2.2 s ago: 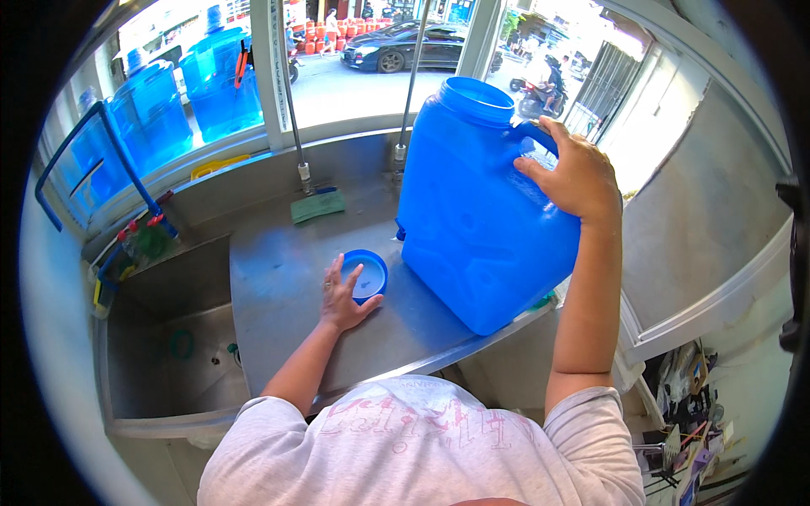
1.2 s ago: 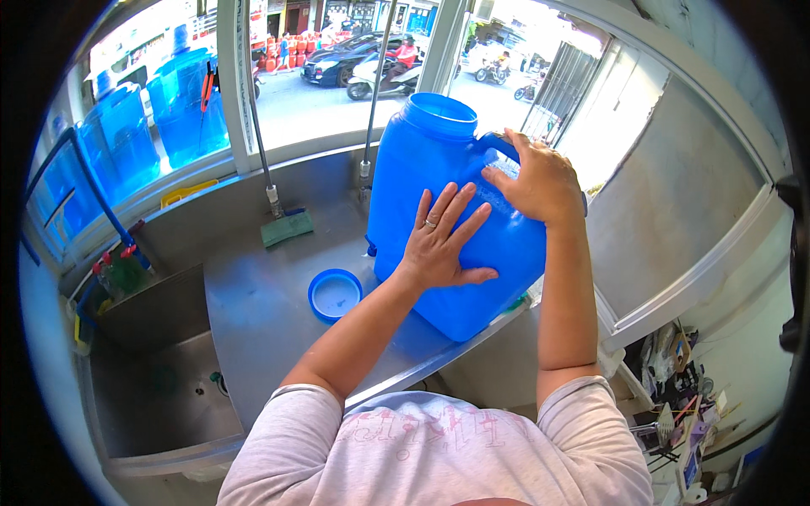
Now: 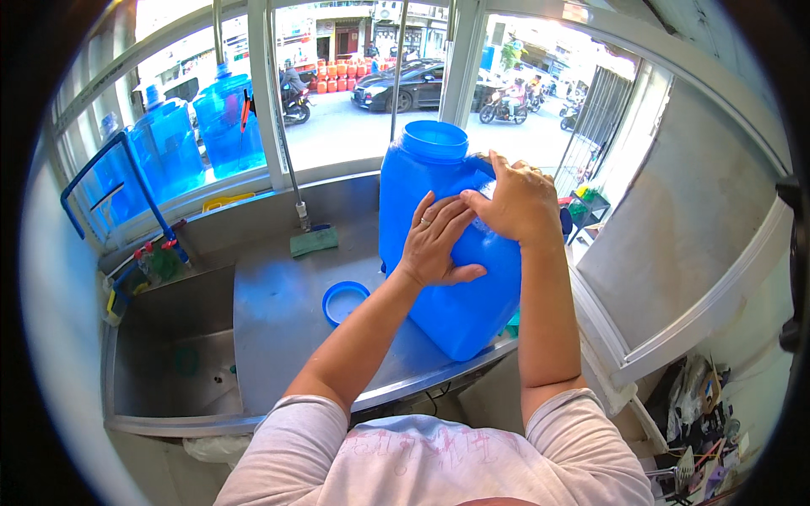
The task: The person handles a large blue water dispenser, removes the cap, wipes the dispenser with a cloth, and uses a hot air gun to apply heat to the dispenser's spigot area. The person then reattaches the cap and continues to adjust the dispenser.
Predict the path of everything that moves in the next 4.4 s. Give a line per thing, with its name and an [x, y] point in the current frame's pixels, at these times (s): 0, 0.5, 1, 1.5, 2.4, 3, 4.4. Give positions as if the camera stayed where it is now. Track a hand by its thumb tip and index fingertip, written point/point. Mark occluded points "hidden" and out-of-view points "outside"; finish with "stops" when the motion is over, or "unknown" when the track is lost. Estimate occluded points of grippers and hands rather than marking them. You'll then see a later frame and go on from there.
right hand: [470, 192]/[498, 152] [462, 193]/[491, 151] [467, 183]/[494, 157] [442, 177]/[494, 183] [470, 181]/[484, 186] [474, 183]/[488, 182] [480, 184]/[499, 174]

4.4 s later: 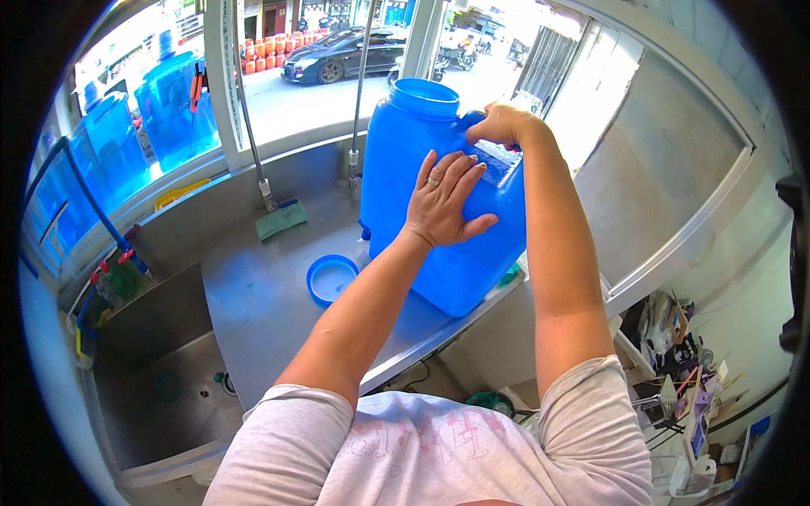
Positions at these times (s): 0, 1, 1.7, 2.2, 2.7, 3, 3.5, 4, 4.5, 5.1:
right hand: [469, 140]/[482, 130] [472, 140]/[484, 129] [477, 136]/[486, 123] stops

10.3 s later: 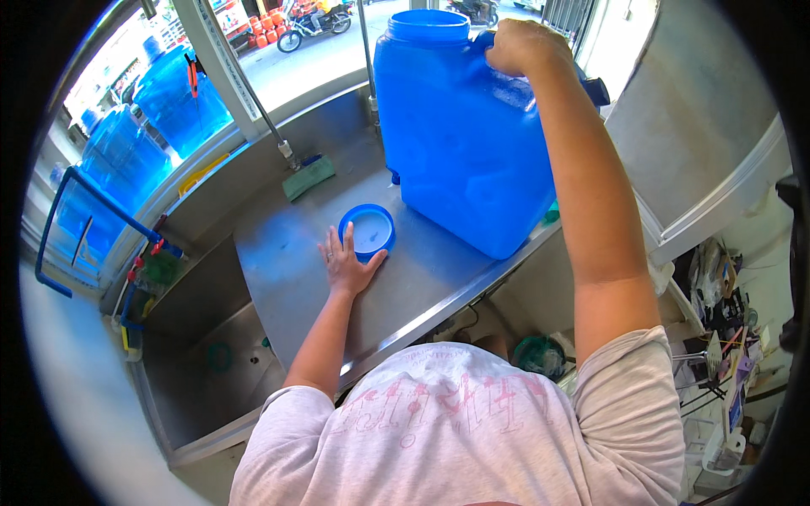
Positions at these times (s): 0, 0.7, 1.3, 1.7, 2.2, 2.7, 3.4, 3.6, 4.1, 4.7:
round blue screw cap: [367, 231] [355, 223] [356, 228] [357, 229] [349, 215] [351, 212] [353, 207] stops
left hand: [383, 254]/[349, 224] [374, 247]/[331, 224] [378, 247]/[330, 221] [379, 247]/[335, 222] [373, 230]/[330, 215] unknown

